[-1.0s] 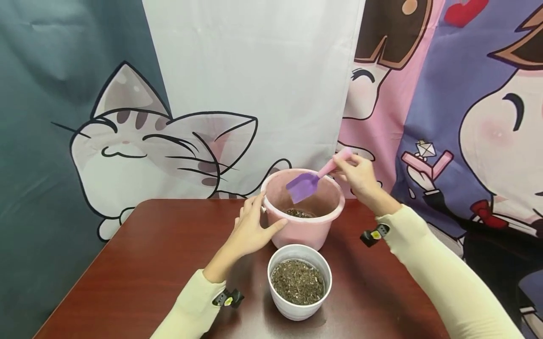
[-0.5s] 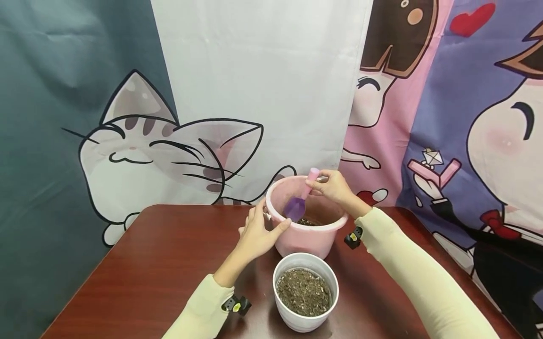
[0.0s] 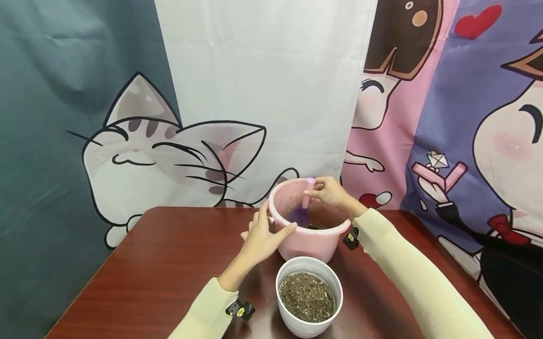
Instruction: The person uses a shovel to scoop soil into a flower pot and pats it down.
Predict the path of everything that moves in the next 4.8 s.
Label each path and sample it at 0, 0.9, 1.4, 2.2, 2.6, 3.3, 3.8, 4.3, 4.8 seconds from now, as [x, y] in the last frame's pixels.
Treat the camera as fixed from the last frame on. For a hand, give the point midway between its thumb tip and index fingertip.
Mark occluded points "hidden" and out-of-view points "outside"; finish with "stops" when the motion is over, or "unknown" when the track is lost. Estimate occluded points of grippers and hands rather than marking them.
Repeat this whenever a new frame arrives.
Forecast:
right hand: [306, 191] [307, 195] [308, 196] [309, 202] [308, 203] [307, 209] [308, 207] [313, 197] [318, 190]

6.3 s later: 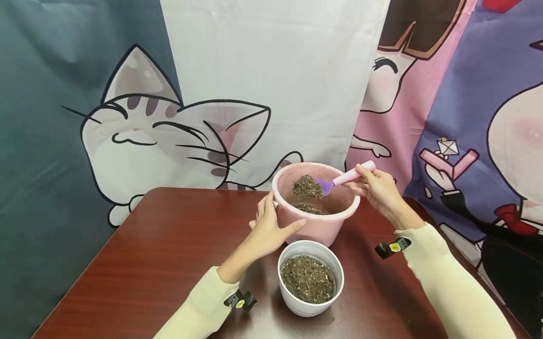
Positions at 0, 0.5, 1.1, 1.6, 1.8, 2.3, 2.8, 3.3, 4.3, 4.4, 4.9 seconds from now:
purple shovel with pink handle: [332, 184] [342, 190] [351, 200] [348, 244] [344, 254] [345, 250] [360, 253] [365, 253] [362, 246] [361, 247] [363, 236]
left hand: [286, 204] [284, 226] [294, 265] [297, 268] [298, 269] [297, 269] [298, 269] [298, 270] [297, 268] [297, 268] [292, 260]
right hand: [352, 170] [363, 178] [377, 190] [378, 227] [372, 239] [372, 238] [386, 237] [390, 236] [385, 229] [385, 229] [392, 217]

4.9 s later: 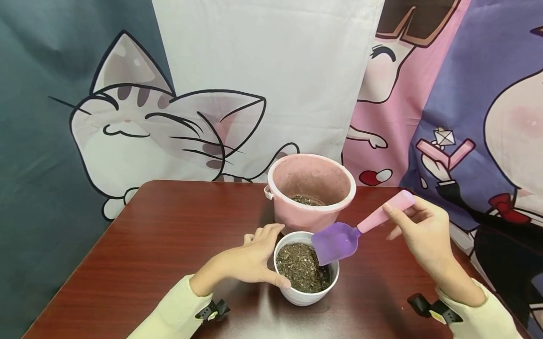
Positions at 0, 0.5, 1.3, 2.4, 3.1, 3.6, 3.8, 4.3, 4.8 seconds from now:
purple shovel with pink handle: [359, 229] [364, 194] [321, 175] [306, 181] [308, 182] [305, 188] [305, 188] [303, 189] [303, 192]
left hand: [288, 253] [278, 200] [282, 192] stops
right hand: [387, 209] [394, 171] [332, 156] [311, 166] [311, 166] [310, 167] [309, 170] [309, 169] [307, 175]

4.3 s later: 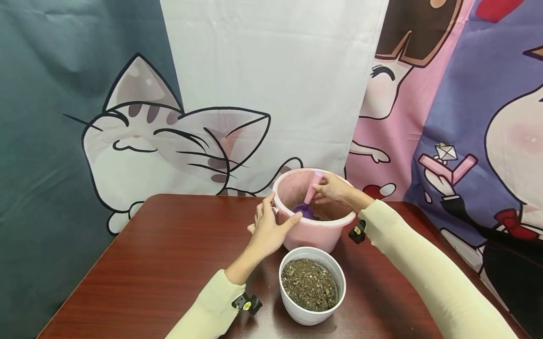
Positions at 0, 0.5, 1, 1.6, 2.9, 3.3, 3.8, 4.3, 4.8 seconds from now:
purple shovel with pink handle: [307, 202] [307, 205] [304, 207] [306, 209] [315, 200] [317, 195] [320, 193] [328, 190] [335, 193]
left hand: [287, 203] [286, 203] [286, 203] [287, 204] [287, 204] [287, 203] [286, 202] [284, 210] [286, 224]
right hand: [313, 182] [311, 188] [308, 194] [308, 200] [325, 183] [328, 178] [332, 177] [345, 176] [355, 181]

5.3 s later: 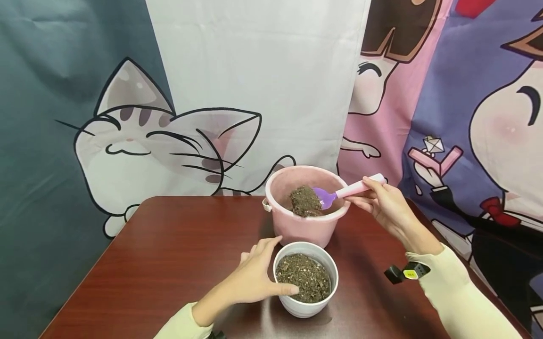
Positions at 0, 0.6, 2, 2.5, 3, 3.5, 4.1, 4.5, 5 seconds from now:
purple shovel with pink handle: [336, 195] [342, 221] [353, 251] [350, 244] [348, 233] [344, 230] [345, 194] [329, 165] [303, 185]
right hand: [355, 184] [367, 206] [371, 231] [363, 223] [361, 212] [355, 209] [363, 169] [344, 146] [310, 168]

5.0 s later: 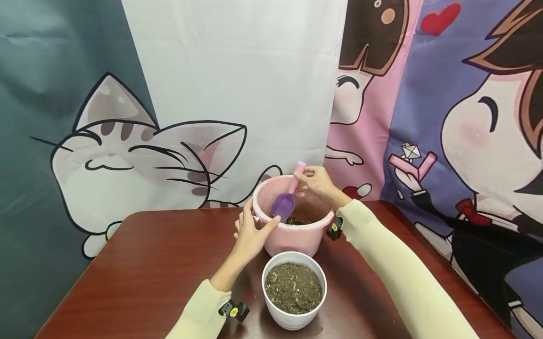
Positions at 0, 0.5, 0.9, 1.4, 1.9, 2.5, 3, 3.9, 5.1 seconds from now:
purple shovel with pink handle: [290, 193] [289, 202] [289, 202] [288, 204] [286, 211] [285, 215] [284, 214] [289, 212] [295, 196]
right hand: [296, 175] [289, 186] [290, 188] [291, 189] [288, 195] [289, 206] [285, 207] [291, 197] [305, 178]

